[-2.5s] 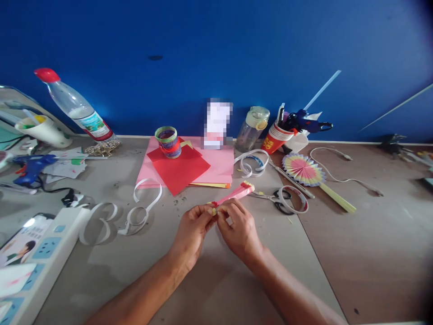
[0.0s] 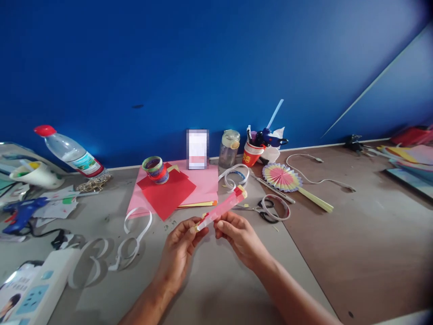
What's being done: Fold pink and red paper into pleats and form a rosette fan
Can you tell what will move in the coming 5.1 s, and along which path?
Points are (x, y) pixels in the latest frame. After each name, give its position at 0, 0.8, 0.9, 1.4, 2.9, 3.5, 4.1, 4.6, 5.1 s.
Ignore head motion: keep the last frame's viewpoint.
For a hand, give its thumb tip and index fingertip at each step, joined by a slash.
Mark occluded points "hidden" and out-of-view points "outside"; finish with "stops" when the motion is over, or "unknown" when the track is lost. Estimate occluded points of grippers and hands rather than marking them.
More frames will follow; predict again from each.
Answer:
pleated pink paper with red and yellow ends: (222, 209) (229, 229) (229, 232) (230, 264) (221, 289) (245, 254) (207, 235) (218, 210) (214, 212)
left hand: (198, 226)/(198, 230) (200, 230)/(199, 233) (200, 231)/(200, 233) (200, 232)/(201, 234) (207, 238)/(200, 251) (206, 248)/(204, 252) (205, 237)/(201, 241) (199, 226)/(196, 231) (202, 231)/(199, 237)
right hand: (216, 223)/(216, 225) (236, 231)/(227, 219) (238, 231)/(228, 227) (224, 248)/(216, 252) (222, 255)/(221, 259) (222, 240)/(228, 247) (215, 230)/(218, 238) (212, 230)/(207, 235) (207, 231)/(204, 238)

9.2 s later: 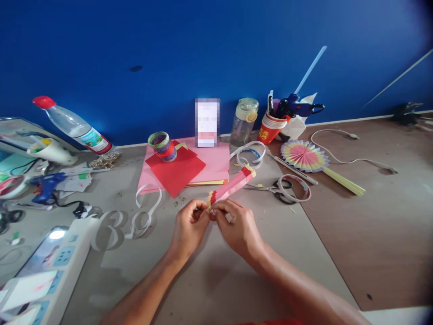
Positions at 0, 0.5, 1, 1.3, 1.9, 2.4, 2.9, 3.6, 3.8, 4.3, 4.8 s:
pleated pink paper with red and yellow ends: (232, 186) (225, 184) (225, 183) (227, 182) (228, 179) (227, 178) stops
right hand: (219, 211)/(210, 215) (219, 213)/(216, 218) (219, 212)/(217, 220) (219, 211)/(216, 218) (220, 213)/(217, 220) stops

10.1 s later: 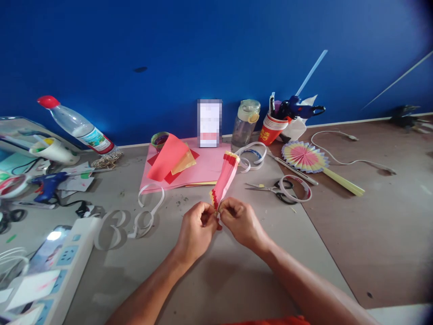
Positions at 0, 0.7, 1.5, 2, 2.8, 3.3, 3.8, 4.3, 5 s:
pleated pink paper with red and yellow ends: (225, 180) (220, 176) (214, 176) (218, 177) (230, 181) (229, 193) (238, 200) (240, 203) (244, 208)
small white tape backing piece: hidden hidden hidden (220, 215) (224, 210) (262, 196) (262, 196) (262, 196) hidden
left hand: (217, 216)/(216, 219) (216, 214)/(215, 216) (217, 211)/(215, 216) (220, 211)/(217, 218) (220, 212)/(215, 217) (213, 215)/(210, 218) (220, 221)/(215, 227) (220, 225)/(215, 229) (212, 221)/(211, 202)
right hand: (223, 214)/(221, 219) (220, 211)/(220, 220) (222, 209)/(220, 219) (224, 213)/(223, 220) (229, 213)/(228, 215) (297, 169)/(298, 165) (264, 170)/(250, 174) (280, 172)/(267, 157) (273, 178)/(266, 173)

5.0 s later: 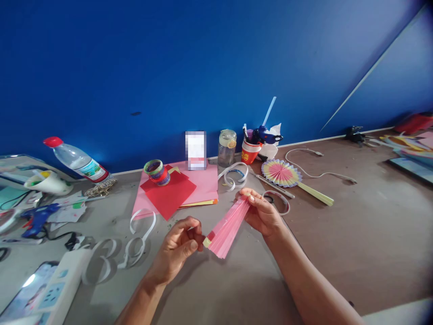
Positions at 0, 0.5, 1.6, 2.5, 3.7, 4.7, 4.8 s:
pleated pink paper with red and yellow ends: (227, 227) (222, 236) (219, 247) (215, 228) (214, 259) (209, 245) (210, 242)
left hand: (197, 241)/(195, 224) (206, 249)/(208, 229) (212, 259)/(216, 246) (207, 242)/(213, 226) (210, 245)/(230, 251) (213, 237)/(217, 240) (211, 234)/(215, 237)
right hand: (248, 198)/(244, 193) (236, 201)/(229, 196) (223, 211)/(215, 208) (236, 200)/(234, 192) (222, 217)/(217, 214) (228, 205)/(220, 198) (225, 203)/(220, 204)

